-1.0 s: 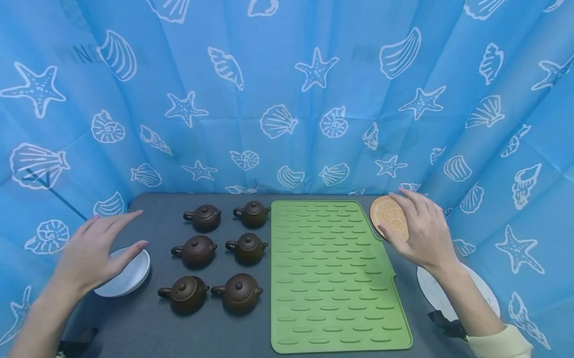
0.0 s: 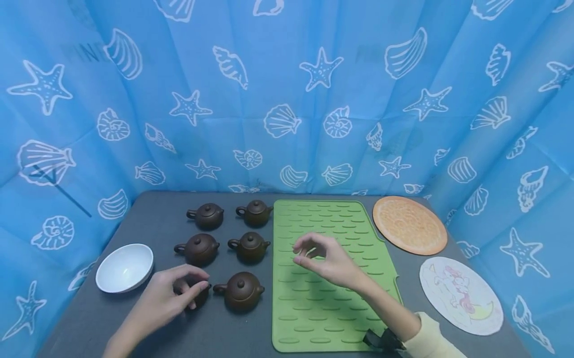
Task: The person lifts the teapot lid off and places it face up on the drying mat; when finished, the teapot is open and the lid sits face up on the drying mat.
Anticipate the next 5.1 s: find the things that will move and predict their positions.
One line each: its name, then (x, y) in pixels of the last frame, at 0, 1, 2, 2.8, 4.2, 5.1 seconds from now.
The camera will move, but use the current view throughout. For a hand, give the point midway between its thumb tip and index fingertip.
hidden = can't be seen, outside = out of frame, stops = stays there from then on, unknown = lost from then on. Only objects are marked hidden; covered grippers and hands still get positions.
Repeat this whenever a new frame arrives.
brown clay teapot lid: (242, 285) (240, 287) (257, 276) (283, 262) (287, 269) (287, 268)
left hand: (214, 281) (226, 285) stops
right hand: (299, 255) (244, 285) (265, 272) (287, 256) (294, 268) (292, 264)

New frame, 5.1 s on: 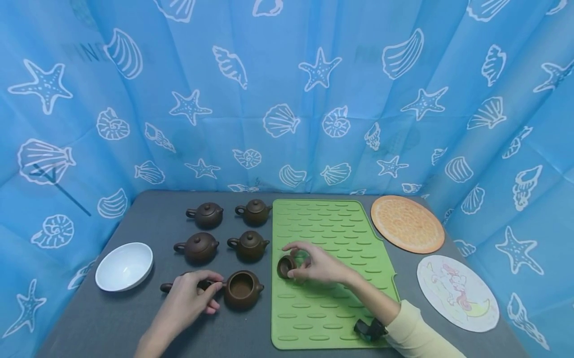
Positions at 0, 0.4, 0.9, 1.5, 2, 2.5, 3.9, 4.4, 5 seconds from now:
brown clay teapot lid: (251, 239) (251, 239) (251, 239) (251, 239) (251, 239) (251, 239) (269, 228) (289, 228) (308, 237)
left hand: (227, 283) (228, 271) (229, 248) (233, 237) (239, 238) stops
right hand: (291, 263) (289, 250) (268, 238) (254, 235) (254, 238) (254, 239) (279, 225) (295, 224) (309, 240)

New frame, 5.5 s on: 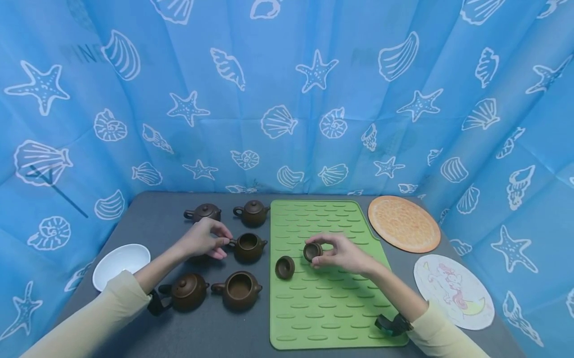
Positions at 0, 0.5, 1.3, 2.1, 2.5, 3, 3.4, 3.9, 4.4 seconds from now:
brown clay teapot lid: (312, 252) (312, 266) stops
left hand: (236, 240) (236, 240) (236, 240) (237, 235) (237, 225) (240, 213) (240, 208) stops
right hand: (316, 252) (316, 267) (314, 268) (315, 249) (301, 228) (277, 208) (263, 203) (258, 204) (257, 205)

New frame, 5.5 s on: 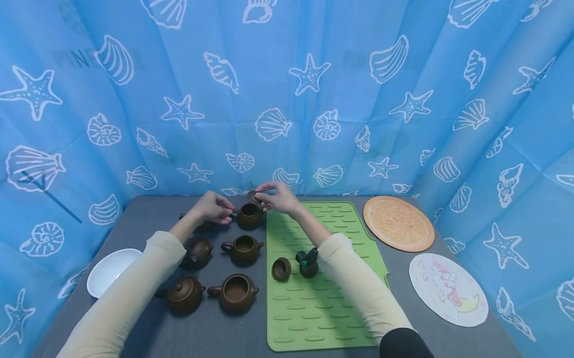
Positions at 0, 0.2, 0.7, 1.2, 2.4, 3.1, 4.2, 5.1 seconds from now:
brown clay teapot lid: (255, 197) (260, 195) (288, 193) (306, 205) (335, 266) stops
left hand: (238, 211) (238, 211) (238, 210) (238, 211) (237, 210) (237, 211) (229, 208) (194, 209)
right hand: (261, 194) (269, 192) (294, 187) (309, 206) (338, 266) (333, 270) (328, 243) (263, 213)

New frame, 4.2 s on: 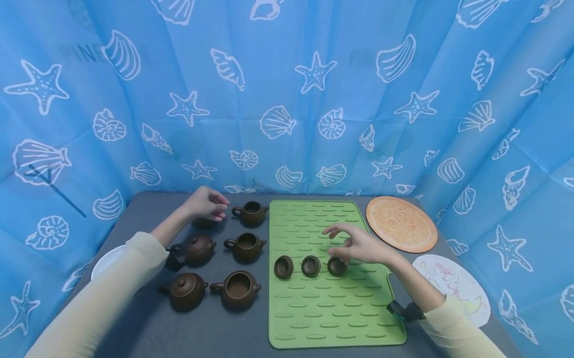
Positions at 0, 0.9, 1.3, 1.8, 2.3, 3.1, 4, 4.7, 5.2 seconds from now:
brown clay teapot lid: hidden (203, 211) (203, 211) (203, 211) (203, 211) (203, 210) (232, 191) (288, 197) (293, 211)
left hand: (233, 205) (198, 206) (194, 208) (194, 211) stops
right hand: (331, 243) (266, 211) (238, 203) (218, 205) (209, 209) (209, 207) (240, 189) (289, 193) (294, 214)

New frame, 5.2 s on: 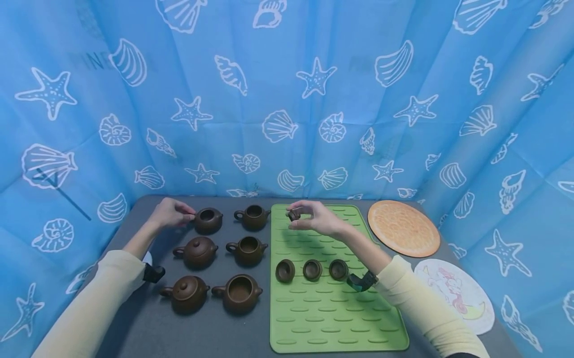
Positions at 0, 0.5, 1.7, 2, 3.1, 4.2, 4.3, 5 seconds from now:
brown clay teapot lid: (294, 214) (289, 233) (284, 242) stops
left hand: (199, 216) (198, 215) (199, 215) (198, 214) (189, 237) (187, 248) stops
right hand: (295, 217) (294, 231) (288, 242) (289, 240) (269, 225) (205, 233) (203, 237) (201, 244)

